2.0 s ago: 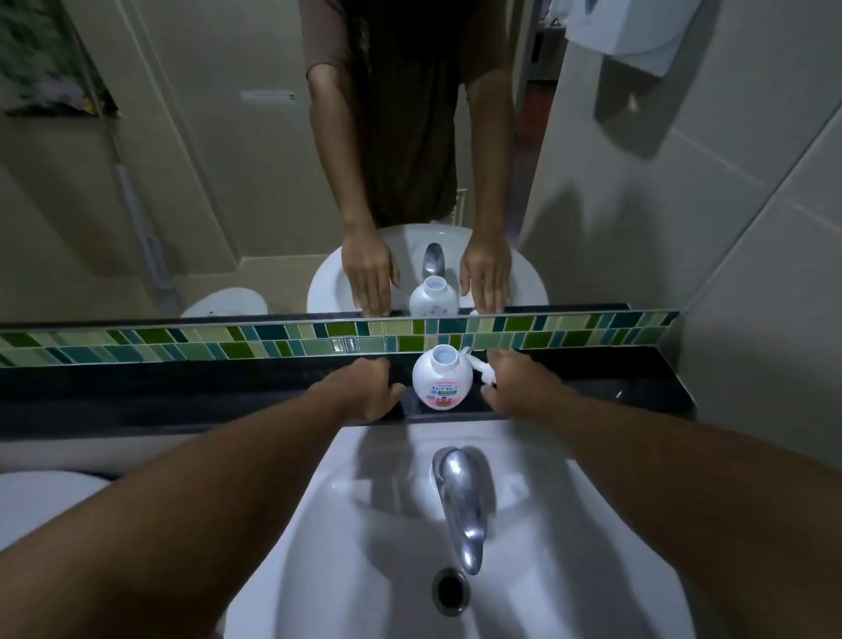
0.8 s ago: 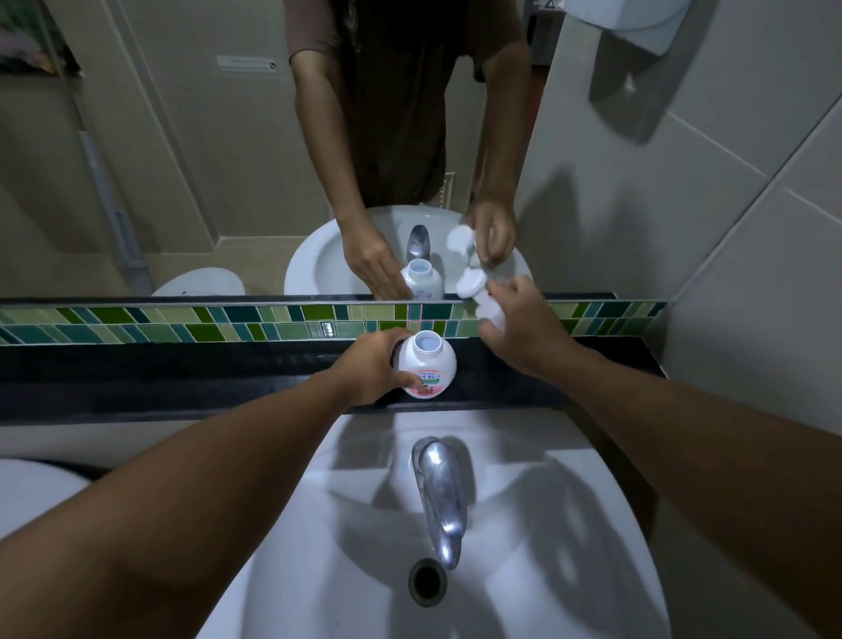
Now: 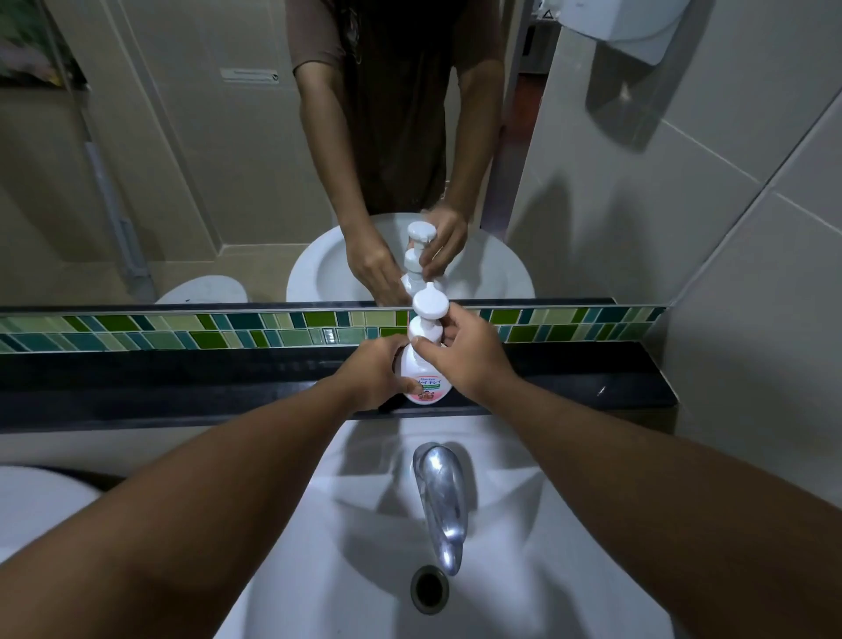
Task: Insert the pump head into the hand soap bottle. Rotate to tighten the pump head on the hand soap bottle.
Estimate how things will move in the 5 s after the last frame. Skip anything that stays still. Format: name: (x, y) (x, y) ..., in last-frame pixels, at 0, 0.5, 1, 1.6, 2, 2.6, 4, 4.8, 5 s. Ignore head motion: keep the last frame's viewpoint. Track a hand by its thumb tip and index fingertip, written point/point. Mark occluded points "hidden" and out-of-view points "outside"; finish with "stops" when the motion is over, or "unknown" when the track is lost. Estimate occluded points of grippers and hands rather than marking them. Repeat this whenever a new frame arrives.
white pump head: (428, 318) (431, 321) (429, 332) stops
right hand: (415, 342)/(424, 319) (421, 344)/(427, 322) (415, 363)/(430, 342) (411, 362)/(440, 345) (418, 374)/(433, 334) (412, 369)/(432, 318) (422, 366)/(430, 339) (413, 373)/(441, 340) (424, 370)/(428, 330)

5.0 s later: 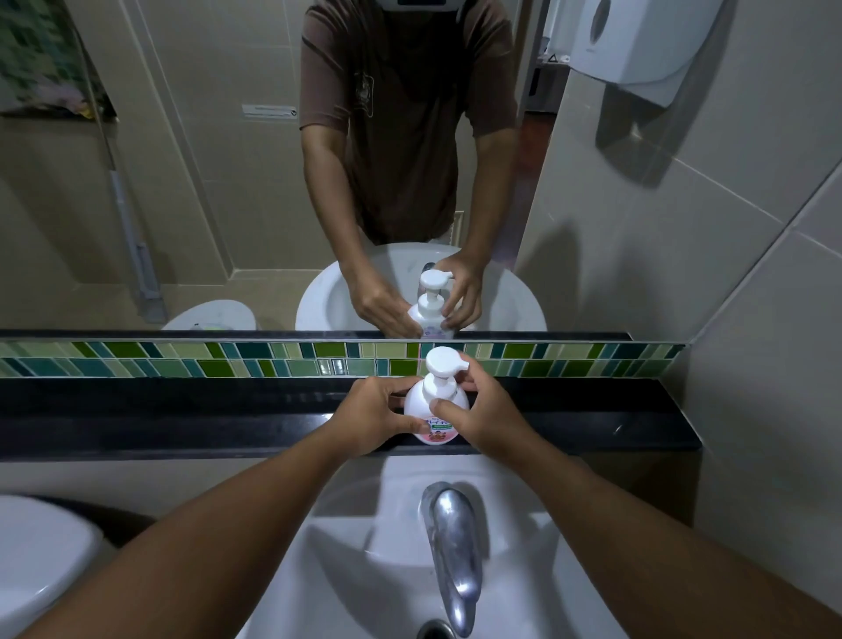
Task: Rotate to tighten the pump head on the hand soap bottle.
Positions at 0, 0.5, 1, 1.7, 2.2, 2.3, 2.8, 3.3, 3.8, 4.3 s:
right hand: (435, 406)/(441, 365) (434, 406)/(437, 366) (424, 408)/(441, 380) (429, 396)/(442, 381) (431, 393)/(431, 374) (432, 395)/(435, 378) (426, 398)/(437, 376) (424, 366)/(437, 332) (428, 361)/(435, 338) (432, 361)/(433, 335)

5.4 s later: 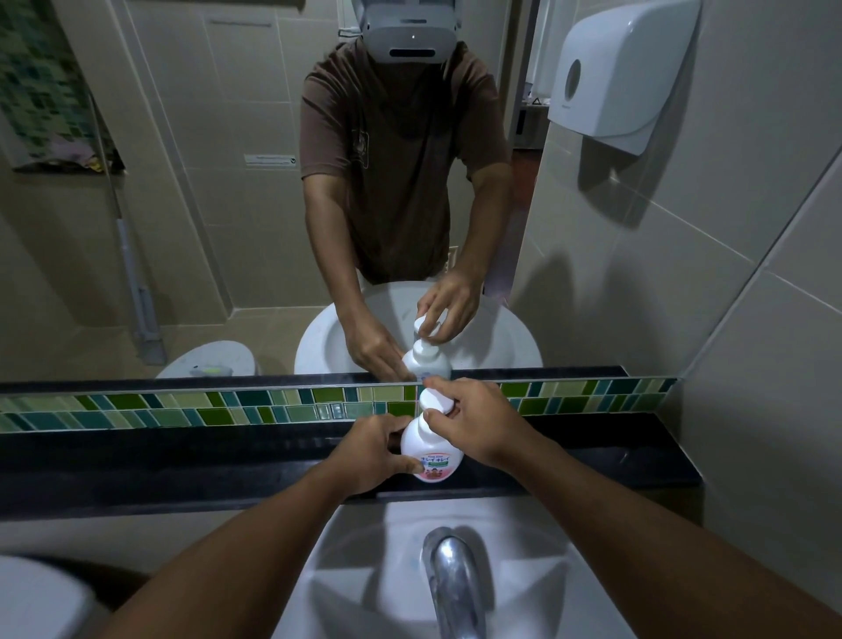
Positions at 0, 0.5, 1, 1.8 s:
left hand: (421, 471)/(424, 434) (421, 471)/(421, 435) (420, 474)/(420, 438) (424, 477)/(417, 414)
right hand: (430, 408)/(428, 378) (428, 406)/(426, 375) (429, 424)/(433, 368) (437, 426)/(452, 359)

